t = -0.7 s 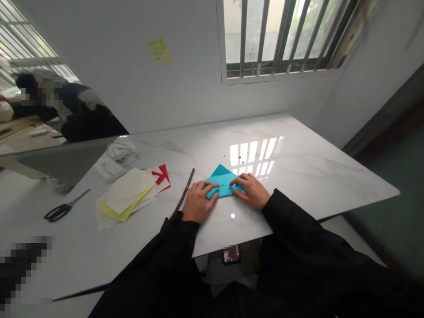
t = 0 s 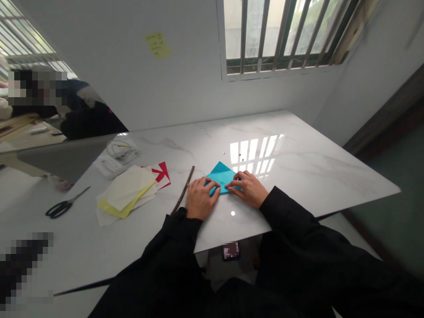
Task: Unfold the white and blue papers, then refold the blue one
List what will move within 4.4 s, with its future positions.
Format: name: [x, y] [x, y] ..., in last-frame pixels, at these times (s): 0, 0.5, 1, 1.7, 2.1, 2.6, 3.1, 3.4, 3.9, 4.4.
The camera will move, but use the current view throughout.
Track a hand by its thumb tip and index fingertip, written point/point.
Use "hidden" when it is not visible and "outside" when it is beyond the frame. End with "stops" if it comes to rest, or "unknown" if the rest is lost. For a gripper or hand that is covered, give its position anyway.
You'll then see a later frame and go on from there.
blue origami paper: [221, 178] [220, 179] [222, 179] [222, 177] [221, 178] [224, 179] [230, 192] [229, 190] [226, 188] [229, 186]
left hand: [218, 188]/[219, 188] [216, 190]/[219, 187] [212, 188]/[219, 186] [210, 189]/[218, 184] [216, 189]/[219, 183] [216, 189]/[221, 185] [221, 192]/[223, 188] [219, 187]/[225, 185] [214, 180]/[225, 182] [217, 182]/[227, 179]
right hand: [228, 189]/[226, 188] [225, 189]/[226, 188] [231, 191]/[223, 187] [227, 195]/[218, 195] [228, 196]/[219, 196] [228, 203]/[222, 201] [245, 180]/[236, 176] [250, 184]/[236, 184] [242, 185]/[239, 187] [241, 188]/[236, 191]

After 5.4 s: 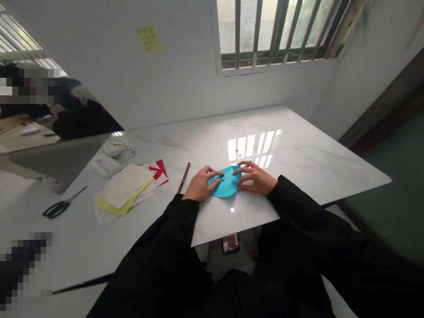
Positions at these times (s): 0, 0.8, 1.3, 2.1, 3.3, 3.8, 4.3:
left hand: [220, 179]/[224, 174] [227, 191]/[227, 180] [221, 185]/[225, 184] [219, 182]/[220, 183] [226, 181]/[225, 174] [224, 180]/[224, 168] [225, 181]/[224, 177]
right hand: [238, 188]/[239, 189] [238, 185]/[237, 187] [240, 185]/[234, 180] [238, 182]/[238, 183] [237, 178]/[241, 181] [235, 177]/[231, 175] [234, 178]/[231, 180]

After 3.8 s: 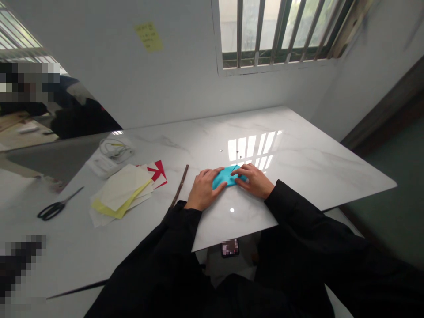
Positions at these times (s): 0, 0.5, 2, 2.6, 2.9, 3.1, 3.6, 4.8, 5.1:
left hand: [225, 182]/[224, 170] [225, 183]/[224, 179] [224, 184]/[225, 178] [224, 185]/[226, 178] [220, 186]/[224, 178] [219, 186]/[223, 179] [220, 186]/[226, 180] [211, 186]/[224, 183] [225, 194]/[227, 184]
right hand: [236, 179]/[231, 177] [235, 180]/[231, 182] [233, 181]/[232, 182] [233, 182]/[234, 183] [233, 181]/[235, 182] [232, 181]/[234, 182] [223, 183]/[232, 182] [232, 195]/[227, 193] [230, 197]/[227, 191]

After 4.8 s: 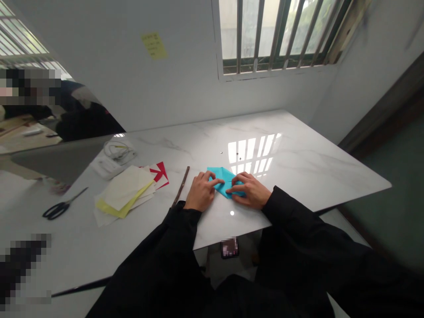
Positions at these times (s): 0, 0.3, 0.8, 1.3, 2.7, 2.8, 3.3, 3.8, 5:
left hand: [212, 187]/[224, 184] [225, 195]/[227, 185] [225, 193]/[223, 195] [222, 192]/[221, 191] [221, 192]/[218, 195] [222, 192]/[219, 195] [221, 190]/[218, 193] [223, 187]/[219, 192] [222, 187]/[227, 184]
right hand: [232, 196]/[227, 194] [230, 198]/[227, 192] [230, 200]/[227, 188] [236, 189]/[233, 189] [240, 189]/[239, 189] [239, 188]/[239, 190] [239, 187]/[240, 188] [238, 185]/[240, 187] [233, 184]/[233, 185]

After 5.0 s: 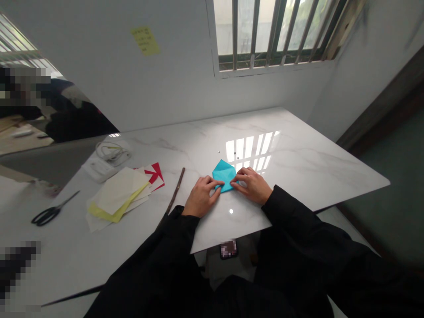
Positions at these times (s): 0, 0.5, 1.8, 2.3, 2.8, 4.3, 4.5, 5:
left hand: [220, 188]/[225, 184] [220, 189]/[225, 185] [220, 189]/[225, 185] [221, 187]/[224, 185] [218, 183]/[224, 176] [232, 188]/[224, 170] [231, 192]/[227, 172] [218, 188]/[220, 185]
right hand: [231, 184]/[232, 185] [231, 185]/[233, 185] [237, 185]/[230, 185] [237, 185]/[230, 185] [230, 192]/[226, 189] [240, 180]/[233, 178] [239, 181]/[232, 180] [234, 186]/[231, 184]

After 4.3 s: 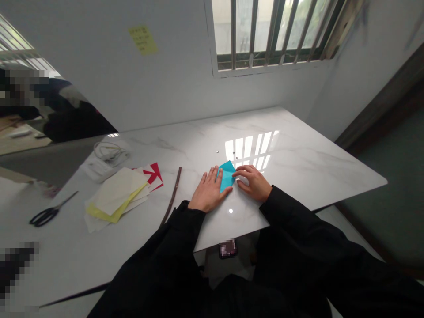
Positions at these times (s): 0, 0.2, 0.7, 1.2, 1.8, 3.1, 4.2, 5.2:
blue origami paper: [226, 177] [224, 180] [222, 177] [228, 185] [225, 189] [222, 184] [221, 179] [222, 179]
left hand: [230, 188]/[222, 170] [229, 192]/[225, 172] [216, 188]/[219, 185] [224, 197]/[218, 192] [215, 188]/[220, 186] [216, 189]/[220, 185] [213, 187]/[213, 190] [215, 187]/[212, 192]
right hand: [238, 180]/[232, 178] [237, 181]/[230, 180] [232, 186]/[229, 184] [238, 175]/[233, 177] [238, 191]/[230, 187] [236, 190]/[231, 191] [234, 185]/[233, 185] [235, 184]/[238, 186]

